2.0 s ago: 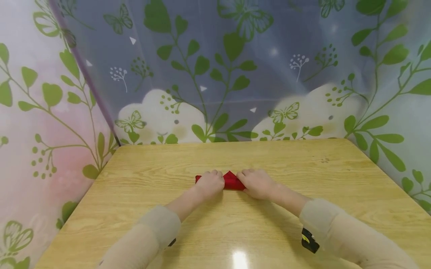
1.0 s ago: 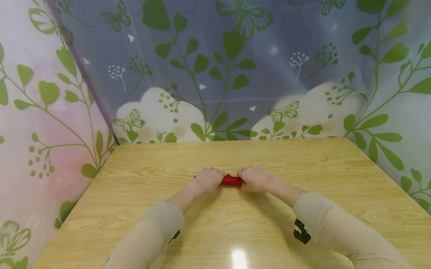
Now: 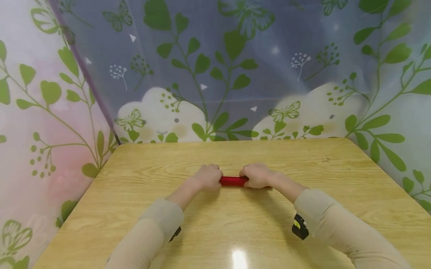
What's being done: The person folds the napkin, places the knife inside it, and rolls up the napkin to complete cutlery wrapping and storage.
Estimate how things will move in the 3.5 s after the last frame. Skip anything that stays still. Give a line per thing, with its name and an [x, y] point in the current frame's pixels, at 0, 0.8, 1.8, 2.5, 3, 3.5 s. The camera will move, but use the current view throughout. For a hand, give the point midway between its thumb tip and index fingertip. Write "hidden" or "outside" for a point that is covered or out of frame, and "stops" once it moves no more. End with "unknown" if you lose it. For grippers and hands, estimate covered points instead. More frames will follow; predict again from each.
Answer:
left hand: [219, 181] [217, 180] [218, 179] [211, 178] [210, 177] [207, 177]

